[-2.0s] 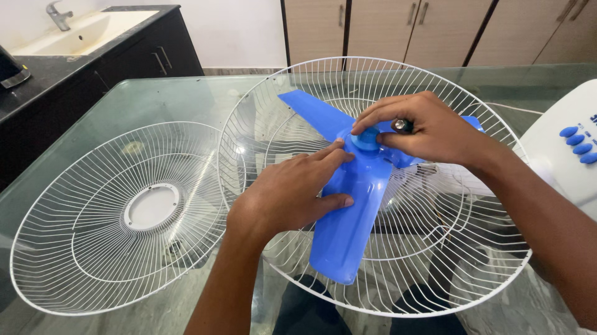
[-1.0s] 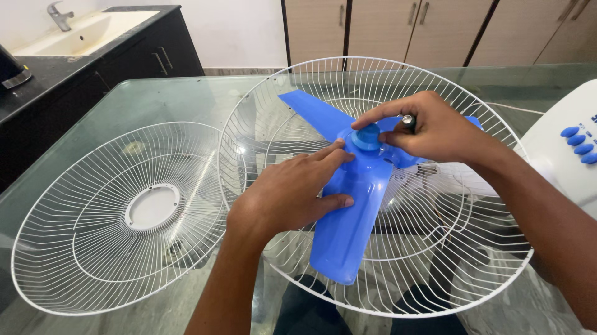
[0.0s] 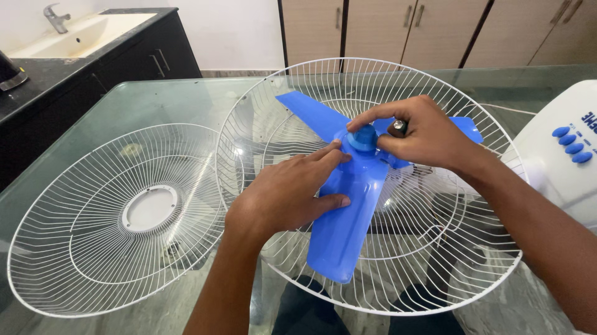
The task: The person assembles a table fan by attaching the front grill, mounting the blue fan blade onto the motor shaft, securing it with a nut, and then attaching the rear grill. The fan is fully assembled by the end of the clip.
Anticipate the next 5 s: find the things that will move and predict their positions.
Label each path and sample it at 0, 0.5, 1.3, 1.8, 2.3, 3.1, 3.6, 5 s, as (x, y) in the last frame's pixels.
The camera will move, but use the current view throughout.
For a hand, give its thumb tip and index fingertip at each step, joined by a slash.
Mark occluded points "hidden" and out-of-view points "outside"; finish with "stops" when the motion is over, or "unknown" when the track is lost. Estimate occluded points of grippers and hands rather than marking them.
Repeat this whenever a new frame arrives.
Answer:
right hand: (384, 143)/(353, 127) (364, 149)/(355, 127) (359, 147)/(353, 125) (371, 148)/(347, 122) (370, 147)/(351, 126) (362, 149)/(355, 126) (366, 148)/(350, 128) (374, 148)/(352, 131)

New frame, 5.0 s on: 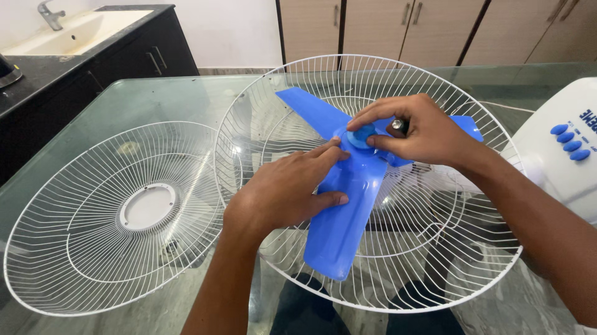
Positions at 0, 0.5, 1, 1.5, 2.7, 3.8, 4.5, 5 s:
right hand: (372, 146)/(351, 129) (361, 136)/(361, 107) (373, 144)/(355, 124) (356, 148)/(361, 121) (366, 143)/(357, 125) (377, 145)/(350, 130) (360, 141)/(371, 124) (374, 145)/(349, 130)

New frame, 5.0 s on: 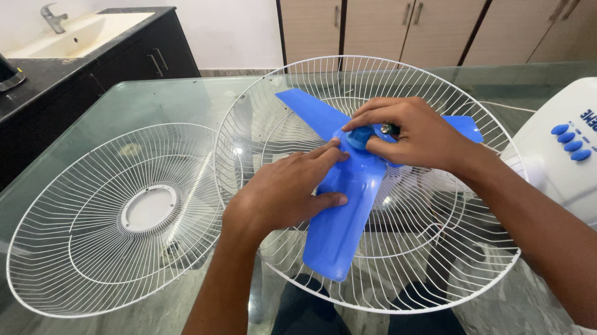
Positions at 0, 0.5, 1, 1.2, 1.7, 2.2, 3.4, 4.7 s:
green-handled screwdriver with metal cap: (387, 128) (395, 117) (395, 128) (392, 119) (391, 118) (397, 114) (398, 119) (389, 133)
right hand: (373, 144)/(348, 129) (358, 144)/(357, 121) (385, 143)/(344, 131) (359, 153)/(358, 110) (373, 144)/(353, 123) (359, 137)/(371, 118) (364, 148)/(357, 121) (382, 143)/(350, 141)

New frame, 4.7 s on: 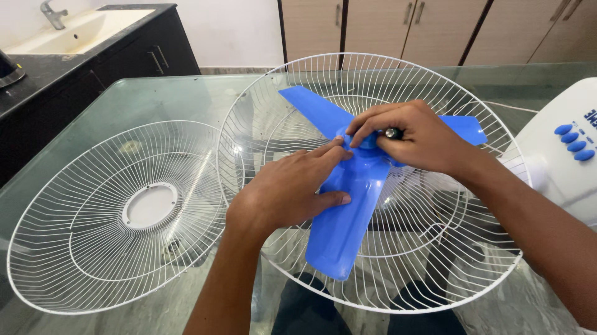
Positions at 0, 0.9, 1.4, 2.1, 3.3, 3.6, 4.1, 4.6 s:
green-handled screwdriver with metal cap: (391, 133) (392, 129) (395, 123) (388, 136) (393, 121) (396, 122) stops
right hand: (383, 143)/(352, 141) (384, 139)/(352, 133) (355, 144)/(376, 130) (378, 145)/(350, 136) (357, 147)/(378, 126) (367, 145)/(359, 123) (371, 143)/(356, 119) (372, 141)/(358, 126)

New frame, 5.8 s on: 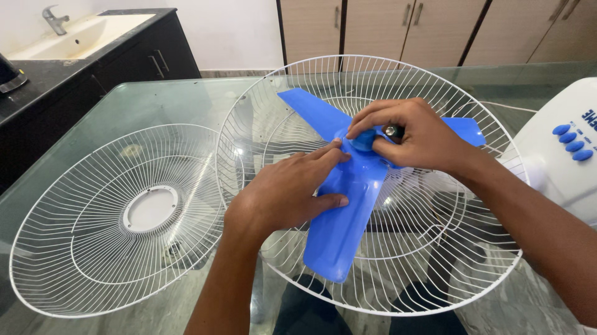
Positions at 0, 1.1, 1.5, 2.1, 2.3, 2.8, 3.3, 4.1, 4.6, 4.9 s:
green-handled screwdriver with metal cap: (391, 131) (398, 123) (394, 123) (391, 129) (402, 114) (396, 125) (397, 116) (389, 128) (390, 126) (387, 131)
right hand: (381, 145)/(353, 139) (370, 145)/(355, 127) (359, 145)/(365, 120) (378, 148)/(352, 137) (360, 135)/(367, 115) (374, 142)/(355, 127) (356, 142)/(371, 122) (376, 145)/(349, 123) (371, 143)/(353, 128) (380, 141)/(350, 133)

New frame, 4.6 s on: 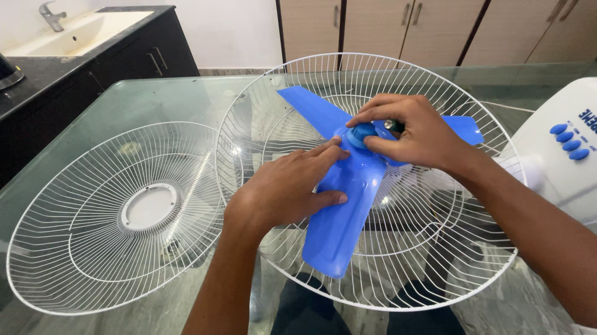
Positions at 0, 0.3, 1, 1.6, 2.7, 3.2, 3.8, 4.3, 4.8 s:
blue plastic blade nut: (362, 134) (363, 138) (363, 131) (364, 133) (363, 131) (362, 148) (362, 136) (364, 132) (364, 138)
green-handled screwdriver with metal cap: (390, 125) (388, 129) (394, 122) (388, 131) (388, 124) (382, 145) (393, 125) (389, 123) (391, 131)
right hand: (371, 142)/(353, 126) (380, 140)/(350, 131) (359, 140)/(364, 124) (367, 148)/(347, 121) (352, 145)/(367, 123) (370, 157)/(344, 150) (364, 144)/(355, 127) (354, 147)/(363, 114) (375, 145)/(353, 134)

